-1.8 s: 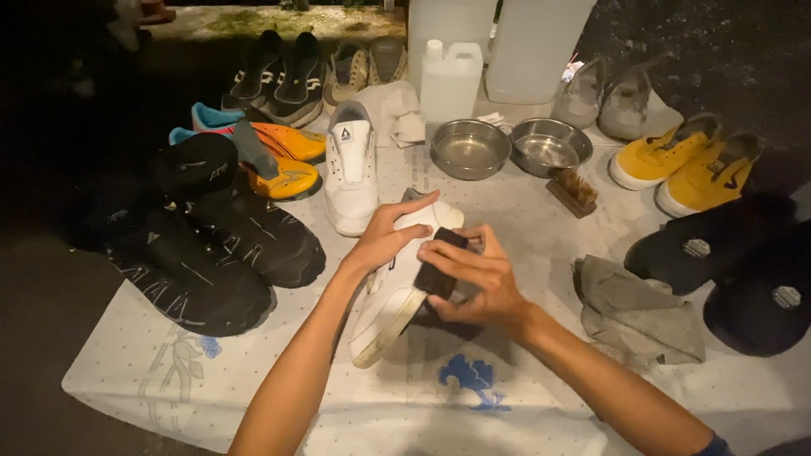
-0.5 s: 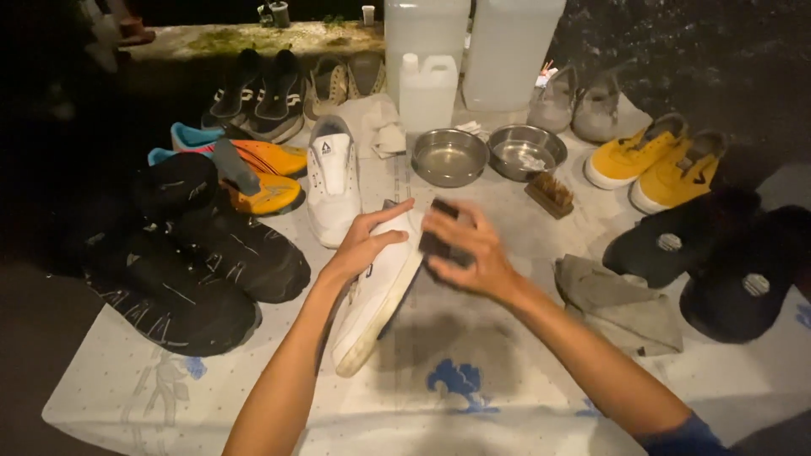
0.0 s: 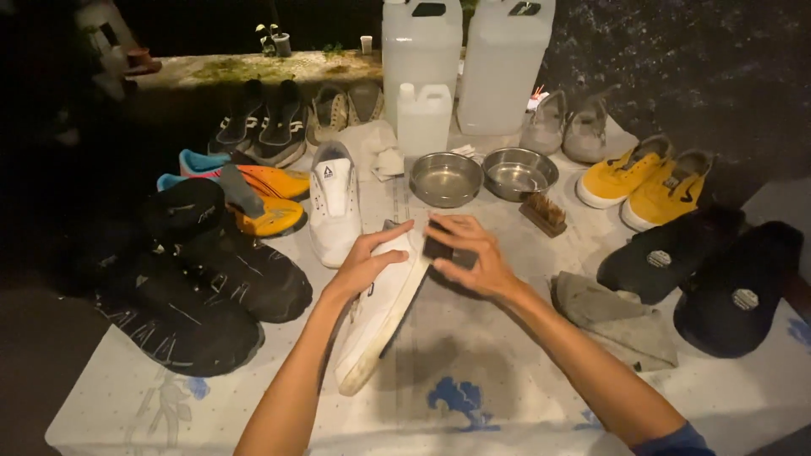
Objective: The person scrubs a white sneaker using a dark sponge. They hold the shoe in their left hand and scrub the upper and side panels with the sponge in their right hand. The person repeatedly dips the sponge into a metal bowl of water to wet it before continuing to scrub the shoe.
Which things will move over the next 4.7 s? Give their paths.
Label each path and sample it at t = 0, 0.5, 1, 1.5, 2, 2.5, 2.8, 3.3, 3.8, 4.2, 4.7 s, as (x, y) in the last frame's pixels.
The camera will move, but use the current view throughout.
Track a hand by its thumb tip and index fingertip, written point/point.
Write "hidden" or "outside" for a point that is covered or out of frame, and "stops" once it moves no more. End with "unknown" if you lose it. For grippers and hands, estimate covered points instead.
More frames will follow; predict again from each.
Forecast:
white sneaker: (381, 305) (381, 308) (384, 309) (385, 309) (391, 311) (391, 314) (394, 323) (393, 326) (394, 328) stops
dark scrubbing sponge: (438, 241) (440, 236) (446, 231) (444, 231) (468, 214) (472, 218) (476, 235) (467, 218) (469, 213) (479, 229) (481, 226)
left hand: (409, 256)/(410, 220) (409, 257)/(413, 223) (411, 257)/(414, 222) (412, 258)/(415, 222) (414, 274)/(421, 227) (424, 279)/(424, 200) (427, 232)/(437, 186) (423, 249)/(441, 208) (421, 247)/(439, 209) (424, 255)/(445, 216) (429, 259)/(446, 215)
right hand: (432, 262)/(425, 229) (434, 233)/(426, 218) (441, 219)/(428, 216) (443, 219)/(429, 215) (486, 220)/(453, 197) (480, 229)/(453, 199) (490, 266)/(453, 213) (455, 247)/(452, 196) (458, 240)/(451, 192) (472, 262)/(456, 215) (472, 258)/(460, 211)

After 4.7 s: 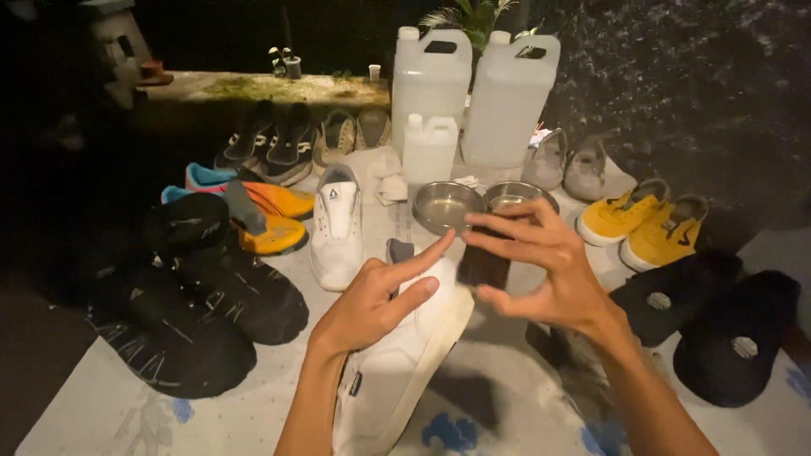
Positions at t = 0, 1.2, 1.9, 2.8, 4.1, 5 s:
left hand: (432, 287)/(451, 244) (434, 290)/(455, 249) (431, 297)/(454, 254) (438, 306)/(460, 263) (433, 311)/(456, 270) (415, 297)/(433, 257)
right hand: (474, 288)/(465, 241) (475, 272)/(469, 228) (472, 270)/(458, 232) (482, 281)/(459, 241) (477, 274)/(448, 242) (464, 291)/(456, 232)

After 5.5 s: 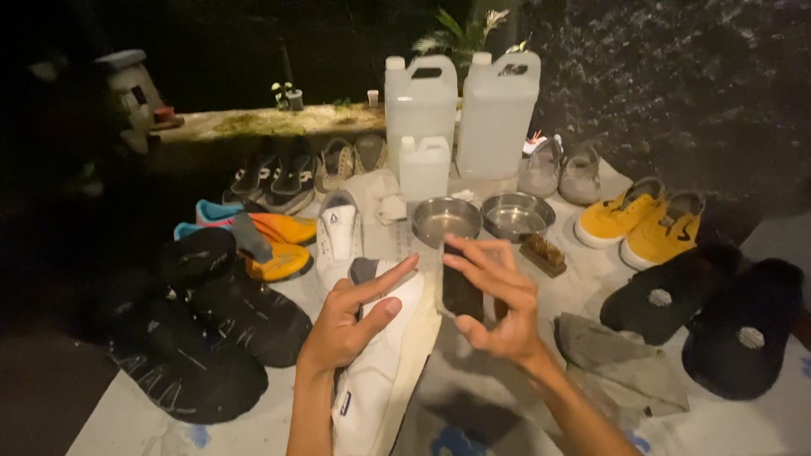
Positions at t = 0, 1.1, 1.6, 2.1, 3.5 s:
dark scrubbing sponge: (461, 284) (457, 281) (459, 272) stops
left hand: (396, 301)/(411, 265) (404, 295)/(420, 253) (408, 298)/(421, 256) (418, 302)/(433, 259) (407, 295)/(418, 255)
right hand: (449, 323)/(443, 256) (445, 301)/(446, 250) (451, 296)/(446, 240) (447, 293)/(444, 241) (452, 302)/(442, 244)

